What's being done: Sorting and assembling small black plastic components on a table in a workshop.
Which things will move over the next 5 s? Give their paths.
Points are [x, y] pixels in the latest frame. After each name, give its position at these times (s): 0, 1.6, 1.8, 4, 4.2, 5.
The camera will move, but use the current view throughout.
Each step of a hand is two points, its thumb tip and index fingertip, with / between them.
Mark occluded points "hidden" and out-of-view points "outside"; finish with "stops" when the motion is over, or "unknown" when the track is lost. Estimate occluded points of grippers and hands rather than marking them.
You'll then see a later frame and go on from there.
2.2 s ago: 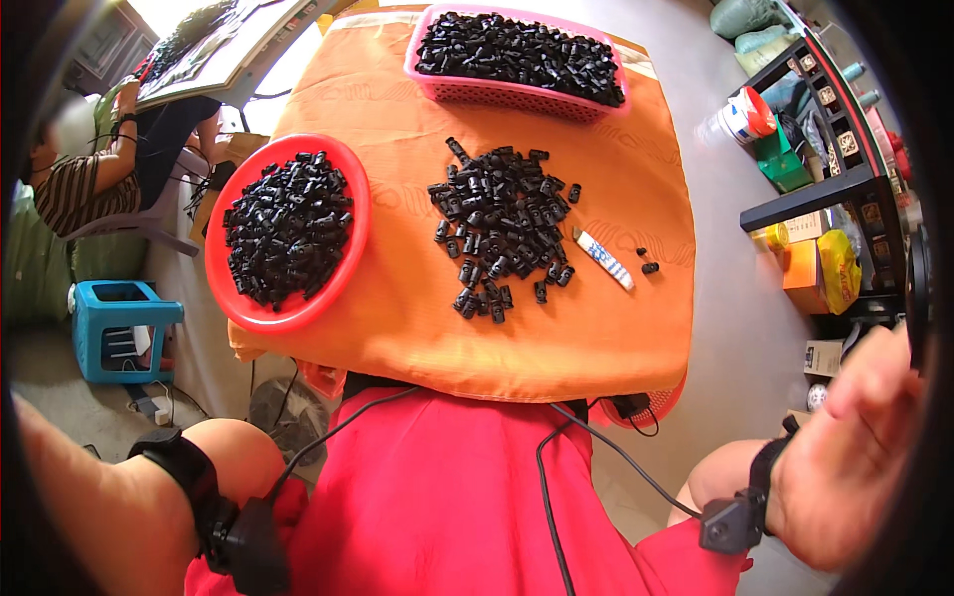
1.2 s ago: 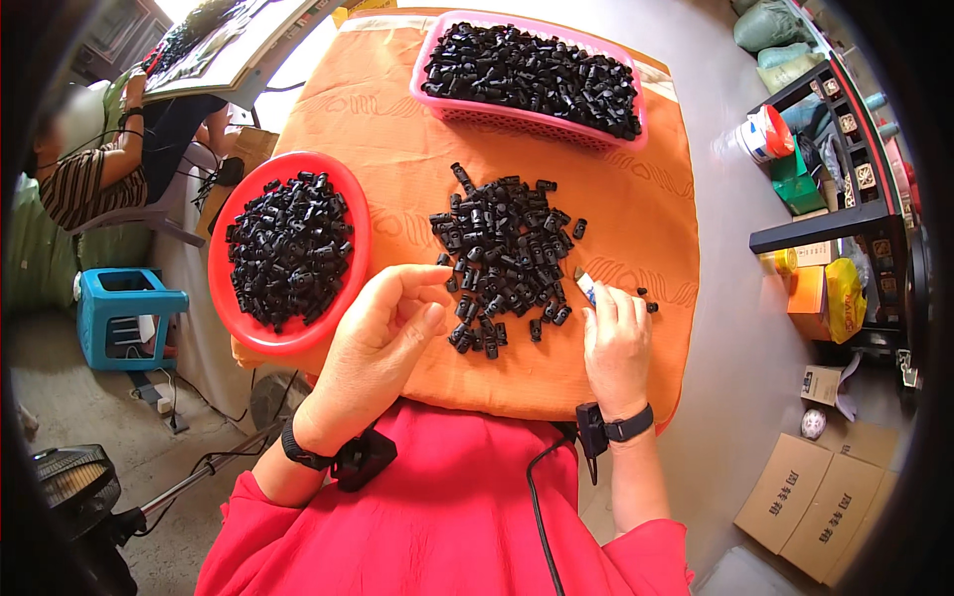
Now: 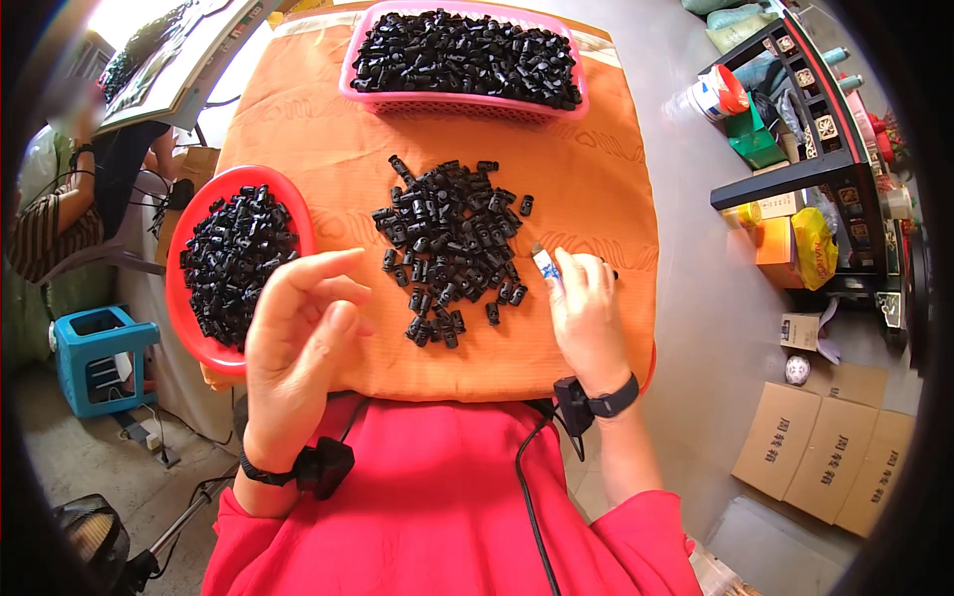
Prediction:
left hand: [348, 308]/[349, 257] [381, 361]/[382, 299] [398, 361]/[404, 299] outside/[146, 589] [178, 492]/[178, 450] [448, 287]/[434, 267]

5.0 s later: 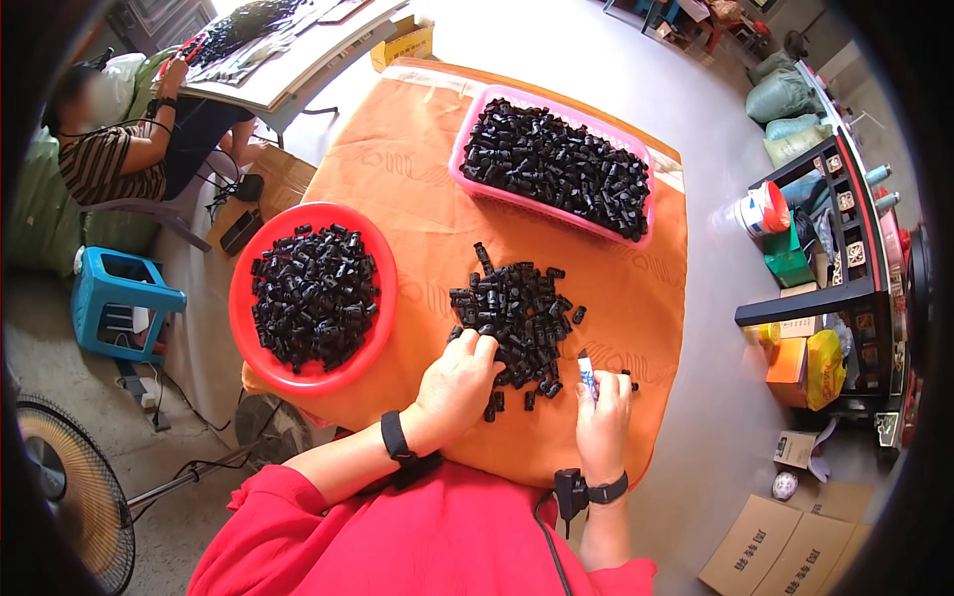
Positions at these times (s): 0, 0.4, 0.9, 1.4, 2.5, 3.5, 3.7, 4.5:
small knife with blue-and-white handle: [587, 378] [542, 366] [528, 373] [538, 372] [535, 381] [541, 387] [538, 385] [541, 394]
small black plastic component: hidden [488, 362] [503, 380] [508, 380] [505, 386] [505, 393] [503, 394] [508, 386]
left hand: [497, 367]/[490, 348] [487, 370]/[483, 359] [490, 378]/[505, 367] [492, 384]/[508, 378] [493, 389]/[515, 373] [490, 381]/[506, 389] [492, 385]/[508, 395] [488, 381]/[511, 380]
right hand: [583, 388]/[595, 376] [533, 375]/[538, 365] [536, 374]/[528, 372] [528, 378]/[532, 371] [538, 382]/[524, 372] [516, 391]/[524, 384] [514, 387]/[521, 380] [514, 396]/[520, 380]

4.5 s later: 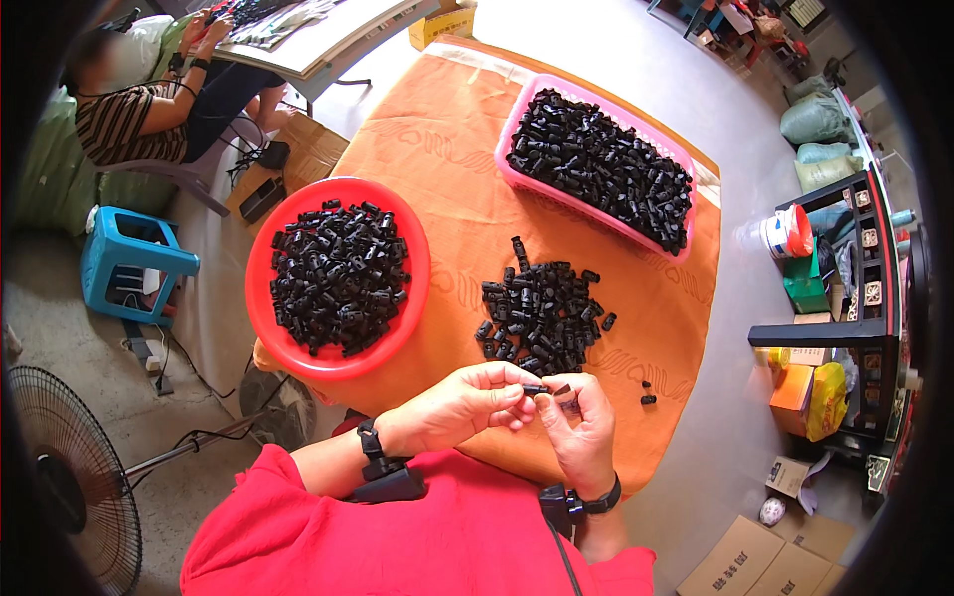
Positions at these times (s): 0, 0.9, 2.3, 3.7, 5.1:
small knife with blue-and-white handle: [566, 401] [548, 408] [544, 402] [526, 396] [566, 389]
small black plastic component: [535, 389] [528, 389] [520, 386] [523, 386] [511, 391]
left hand: [516, 383]/[538, 383] [518, 374]/[531, 388] [516, 369]/[530, 390] [514, 370]/[516, 388] [510, 378]/[520, 393]
right hand: [539, 399]/[547, 385] [522, 407]/[537, 373] [549, 390]/[548, 379] [533, 387]/[542, 357] [590, 369]/[586, 351]

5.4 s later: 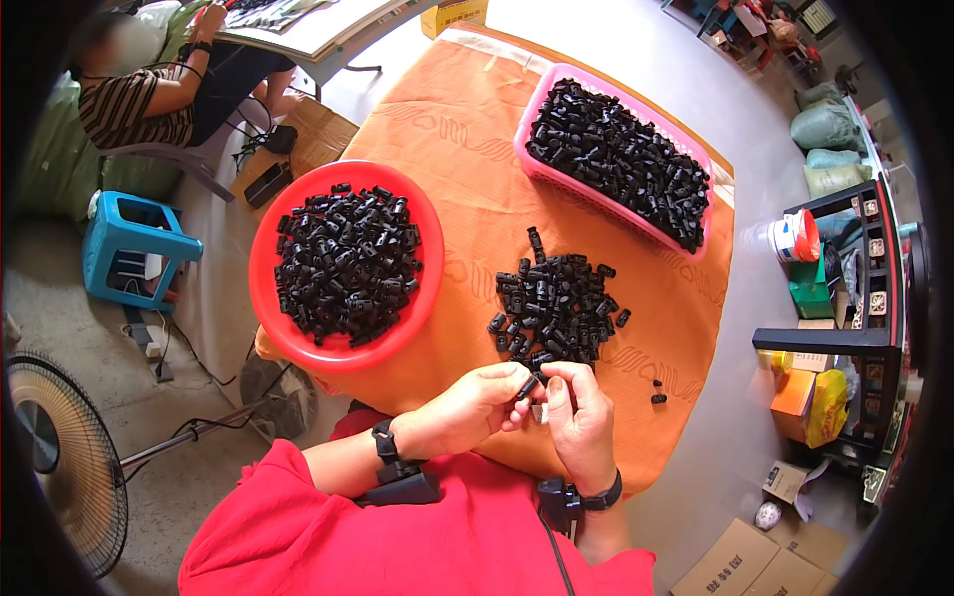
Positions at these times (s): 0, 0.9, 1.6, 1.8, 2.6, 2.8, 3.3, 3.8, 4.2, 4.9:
small knife with blue-and-white handle: [546, 408] [564, 401] [565, 402] [563, 405] [556, 421] [553, 424] [555, 426] [540, 433] [536, 435] [548, 402]
small black plastic component: hidden hidden hidden [533, 364] [547, 386] [546, 389] [542, 392] stops
left hand: [526, 374]/[537, 391] [503, 330]/[493, 319] [519, 342]/[526, 340] [519, 351]/[533, 353] [532, 373]/[541, 381] [533, 377]/[539, 389] [530, 378]/[538, 398] [530, 376]/[541, 385] [529, 378]/[528, 390] [535, 375]/[544, 396]
right hand: [548, 384]/[549, 371] [573, 373]/[565, 375] [574, 373]/[566, 375] [569, 376]/[563, 376] [556, 392]/[559, 377] [555, 393]/[556, 379] [556, 395]/[558, 384] [536, 410]/[549, 397] [526, 416]/[542, 377] [556, 386]/[562, 365]

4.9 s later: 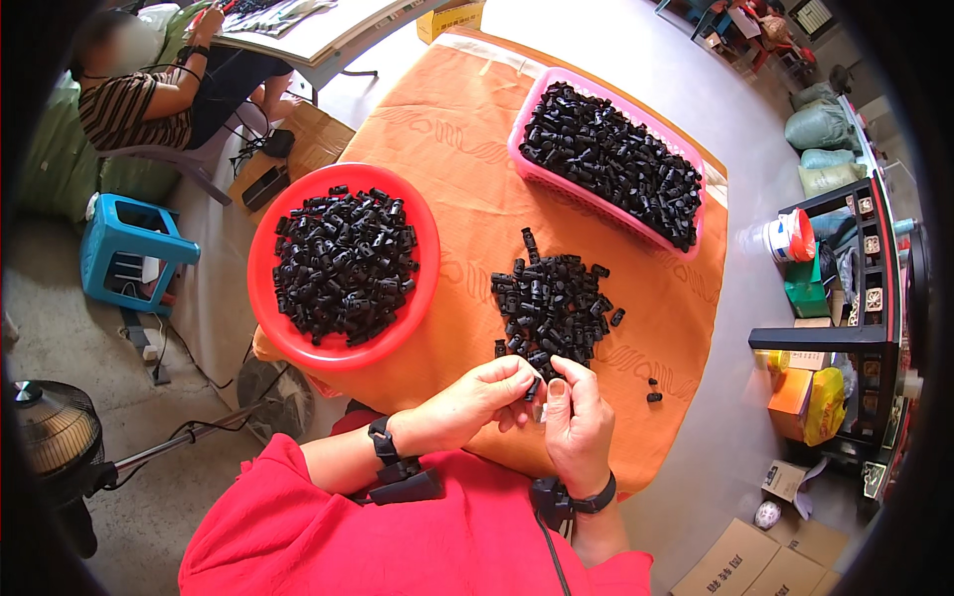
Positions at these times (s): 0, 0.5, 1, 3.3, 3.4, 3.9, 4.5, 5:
left hand: [530, 373]/[540, 394] [530, 371]/[537, 395] [531, 374]/[536, 396] [519, 376]/[525, 391] [516, 372]/[522, 386] [362, 264]/[357, 232] [383, 274]/[387, 254] [346, 254]/[352, 238]
right hand: [552, 384]/[557, 363] [552, 379]/[557, 358] [550, 376]/[553, 359] [541, 385]/[546, 381] [549, 383]/[552, 380] [563, 380]/[562, 377] stops

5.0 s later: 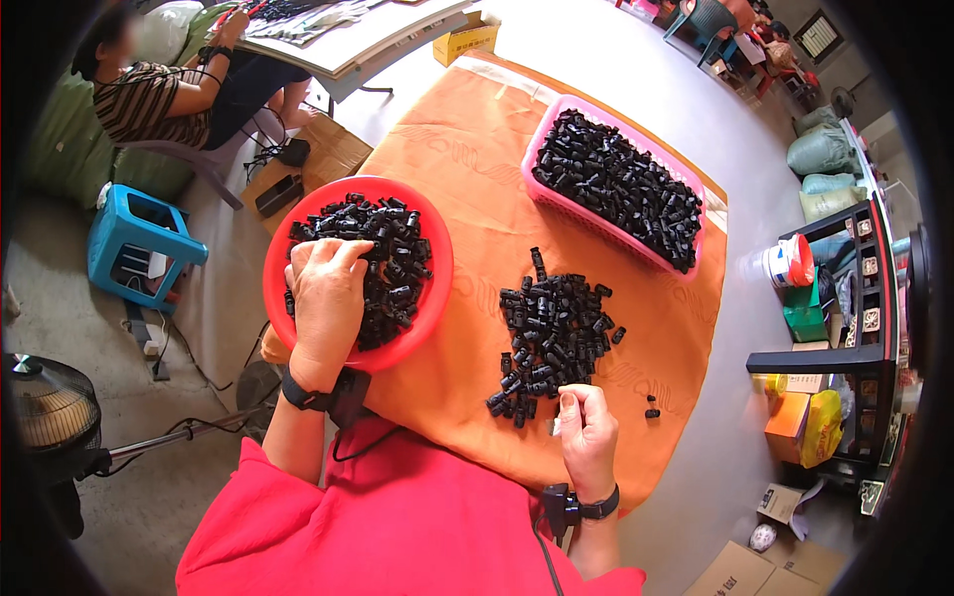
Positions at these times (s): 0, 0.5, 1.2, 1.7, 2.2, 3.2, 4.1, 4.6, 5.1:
small knife with blue-and-white handle: [558, 422] [569, 425] [562, 429] [524, 456] [575, 430] [538, 454] stops
left hand: [363, 263]/[369, 248] [497, 367]/[508, 340] [512, 373]/[505, 356] [490, 419]/[491, 412] [511, 391]/[516, 388] [523, 409]/[538, 407] [525, 406]/[533, 405] [525, 414]/[532, 402] [524, 414]/[532, 402]
right hand: [564, 397]/[563, 395] [577, 399]/[575, 397] [571, 403]/[567, 401] [529, 430]/[529, 432] [580, 405]/[575, 405] [543, 426]/[550, 411] stops

